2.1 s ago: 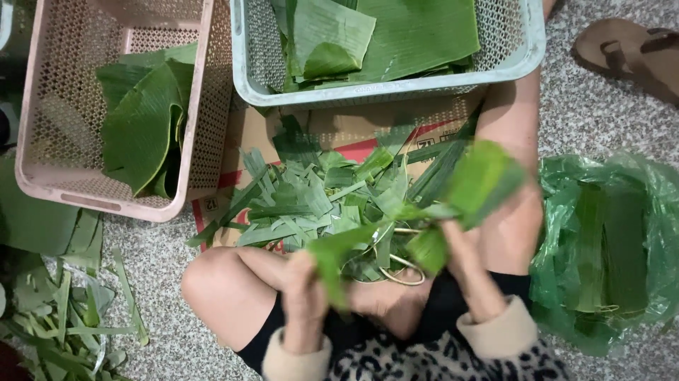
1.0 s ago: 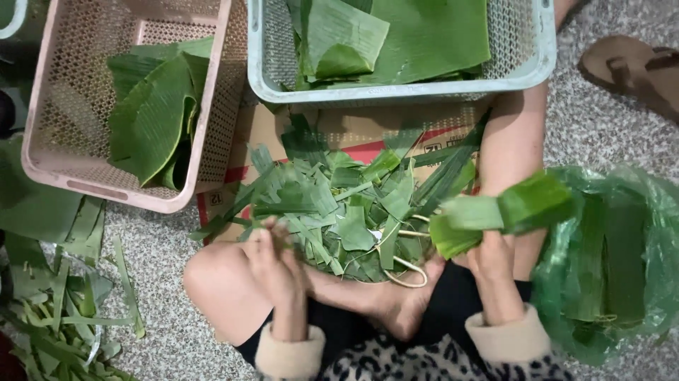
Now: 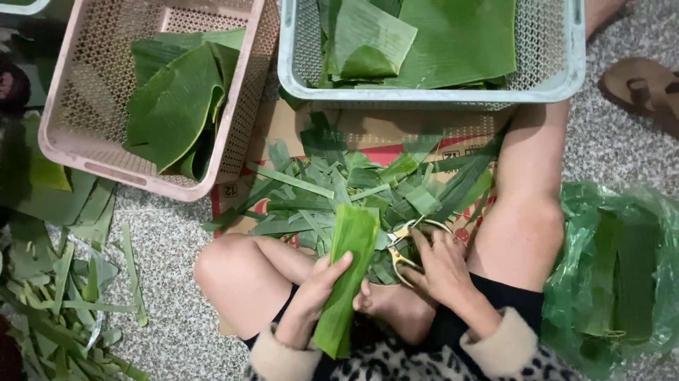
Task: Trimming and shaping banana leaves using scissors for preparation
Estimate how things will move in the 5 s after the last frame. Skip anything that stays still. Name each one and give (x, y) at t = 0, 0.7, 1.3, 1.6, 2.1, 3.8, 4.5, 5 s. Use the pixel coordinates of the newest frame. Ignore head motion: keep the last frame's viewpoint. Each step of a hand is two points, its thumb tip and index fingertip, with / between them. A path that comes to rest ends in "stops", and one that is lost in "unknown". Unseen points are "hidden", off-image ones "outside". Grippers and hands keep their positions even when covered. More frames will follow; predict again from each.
yellow-handled scissors: (401, 240) (416, 269) (407, 279) (409, 281) (407, 279) (402, 259) stops
light blue plastic basket: (431, 37) (431, 37) (431, 37) (431, 37) (431, 37) (431, 37) (429, 59) (428, 63)
bunch of banana leaf strips: (346, 277) (315, 271) (333, 288) (332, 298) (337, 293) (660, 264) stops
square ribbed banana leaf piece: (458, 40) (458, 40) (458, 40) (458, 40) (458, 40) (458, 40) (453, 100) (388, 158)
left hand: (346, 254)/(359, 259) (330, 258)/(341, 256) (353, 277)/(360, 272) (355, 279)/(363, 272) (352, 281)/(360, 278) (525, 122)/(516, 82) (407, 178)/(389, 145) (397, 241)/(396, 239)
right hand: (403, 266)/(417, 225) (435, 296)/(418, 278) (422, 305)/(417, 294) (418, 294)/(419, 294) (425, 305)/(413, 299) (633, 306)/(657, 294) (439, 142)/(446, 136) (393, 267)/(394, 255)

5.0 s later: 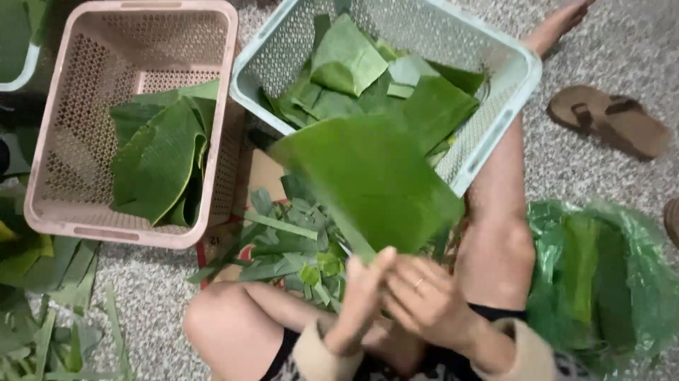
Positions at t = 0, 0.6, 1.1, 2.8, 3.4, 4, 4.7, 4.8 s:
square ribbed banana leaf piece: (371, 185) (376, 243) (372, 237) (331, 233) (364, 245) (378, 253) (380, 257) (391, 256)
left hand: (389, 260)/(387, 258) (305, 322)/(332, 270) (369, 299)/(358, 278) (348, 287)/(341, 268) (387, 306)/(394, 313) (360, 301)/(349, 278) (372, 313)/(363, 292) (377, 312)/(370, 292)
right hand: (389, 284)/(388, 272) (412, 281)/(403, 280) (407, 286)/(410, 296) (531, 240)/(525, 238) (421, 250)/(402, 245) (400, 289)/(398, 286) (417, 281)/(399, 263) (409, 294)/(402, 262)

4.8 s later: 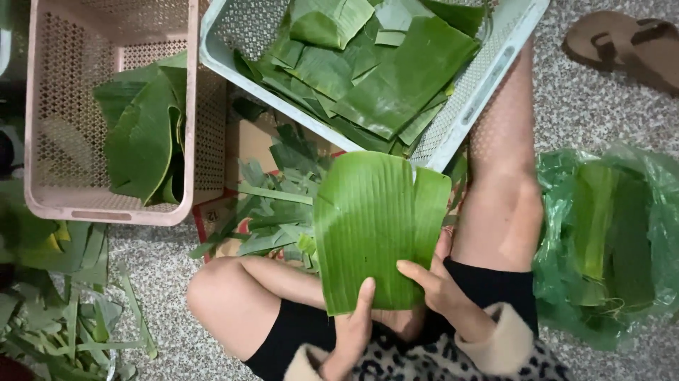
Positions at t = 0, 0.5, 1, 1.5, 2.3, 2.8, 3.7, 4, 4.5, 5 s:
square ribbed banana leaf piece: (377, 233) (385, 238) (386, 237) (395, 244) (406, 244) (532, 202) (467, 191) (459, 189) (452, 255) (418, 284)
large glossy banana leaf piece: (406, 77) (406, 77) (406, 77) (406, 77) (406, 77) (406, 77) (411, 84) (408, 123) (380, 204) (370, 210)
left hand: (369, 287)/(363, 267) (350, 288)/(359, 286) (363, 295)/(371, 286) (363, 285)/(370, 291) (383, 288)/(380, 291) (261, 267)/(261, 265) (369, 117)/(356, 107) (329, 190)/(337, 174) (286, 263)/(291, 242) (351, 257)/(353, 233)
right hand: (404, 268)/(399, 236) (396, 270)/(400, 256) (433, 244)/(437, 219) (396, 277)/(393, 271) (396, 285)/(390, 265) (473, 218)/(476, 203) (433, 214)/(426, 204) (427, 222)/(423, 209) (478, 211)/(443, 197) (400, 262)/(405, 226)

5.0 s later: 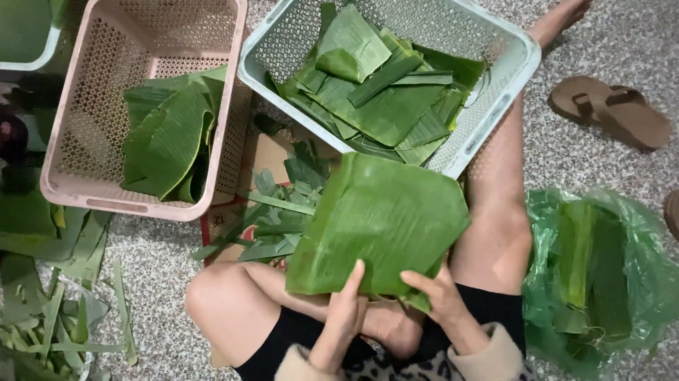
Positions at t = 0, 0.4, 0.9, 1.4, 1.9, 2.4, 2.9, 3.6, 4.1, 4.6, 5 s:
square ribbed banana leaf piece: (422, 301) (548, 186) (499, 187) (490, 184) (469, 125) (456, 177) (445, 219) (450, 215) (460, 208) (502, 213) (467, 213)
large glossy banana leaf piece: (380, 228) (407, 203) (400, 211) (334, 196) (290, 205) (252, 211) (362, 232) (386, 238) (342, 248) (307, 262) (374, 252)
left hand: (360, 269)/(360, 249) (314, 255)/(317, 237) (366, 267)/(358, 242) (301, 253)/(304, 240) (277, 253)/(278, 229) (248, 293)/(250, 263) (374, 278)/(380, 268) (381, 301)/(373, 278) (334, 330)/(333, 308) (283, 312)/(294, 286) (341, 307)/(349, 288)
right hand: (407, 278)/(411, 245) (468, 255)/(500, 214) (441, 265)/(441, 244) (450, 231)/(455, 222) (429, 182)/(448, 153) (413, 161)/(412, 135) (438, 235)/(407, 243) (408, 272)/(408, 252) (398, 270)/(405, 259) (455, 247)/(445, 227) (403, 285)/(401, 258)

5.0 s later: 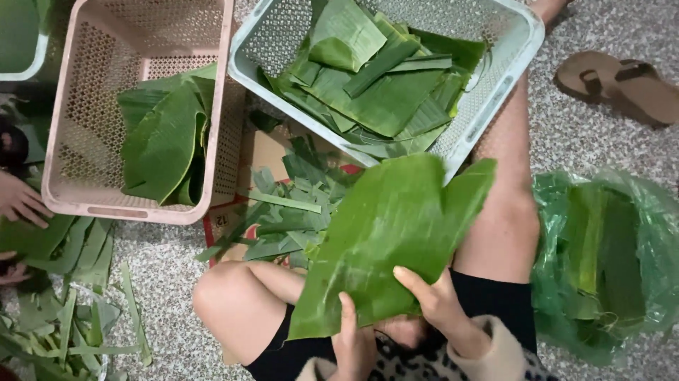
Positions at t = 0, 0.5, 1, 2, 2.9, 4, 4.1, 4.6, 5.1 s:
square ribbed banana leaf piece: (467, 201) (487, 214) (506, 226) (448, 233) (568, 212) (466, 225) (501, 216) (425, 261) (541, 223)
large glossy banana leaf piece: (373, 246) (389, 252) (324, 283) (377, 266) (269, 288) (312, 310) (233, 280) (401, 261) (254, 240)
left hand: (343, 301)/(351, 282) (297, 316)/(332, 308) (322, 328)/(323, 294) (369, 313)/(375, 307) (258, 309)/(241, 282) (307, 336)/(305, 321) (249, 329)/(250, 310) (391, 298)/(395, 312) (248, 260)/(265, 252)
right hand: (404, 277)/(401, 250) (418, 277)/(419, 262) (481, 236)/(479, 228) (417, 299)/(415, 275) (503, 253)/(513, 235) (443, 271)/(439, 259) (463, 258)/(454, 246) (406, 303)/(397, 285) (421, 274)/(419, 257)

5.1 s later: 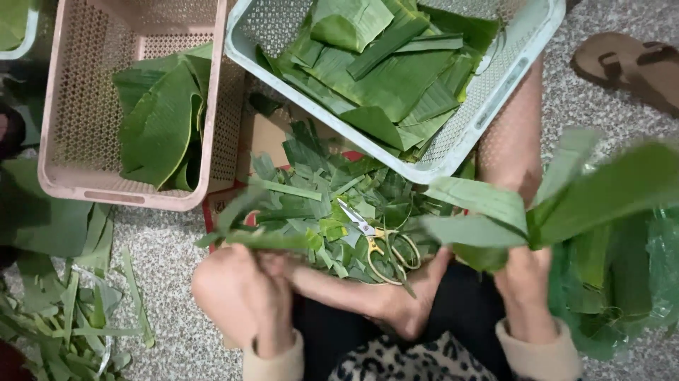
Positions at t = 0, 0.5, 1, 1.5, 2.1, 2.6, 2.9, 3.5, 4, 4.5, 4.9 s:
yellow-handled scissors: (379, 238) (379, 238) (379, 238) (379, 238) (379, 238) (379, 238) (371, 236) (380, 262) (392, 274) (388, 239) (378, 220)
square ribbed banana leaf piece: (552, 212) (398, 249) (415, 222) (375, 241) (358, 258) (327, 276) (322, 284) (323, 269) (327, 272) (326, 274) (417, 233)
left hand: (244, 248)/(262, 240) (329, 252)/(377, 244) (341, 258)/(368, 245) (356, 266)/(334, 247) (354, 269)/(350, 235) (327, 271)/(338, 256) (317, 276)/(322, 246) (321, 262)/(322, 228) (331, 267)/(322, 219) (318, 250)/(309, 225) (340, 256)/(340, 214)
right hand: (423, 263)/(421, 245) (371, 287)/(387, 258) (364, 293)/(361, 279) (359, 299)/(356, 298) (352, 318)/(345, 318) (366, 294)/(363, 277) (394, 263)/(395, 244) (400, 287)/(389, 270) (401, 297)/(400, 292) (399, 261)/(404, 250) (444, 284)/(452, 264)

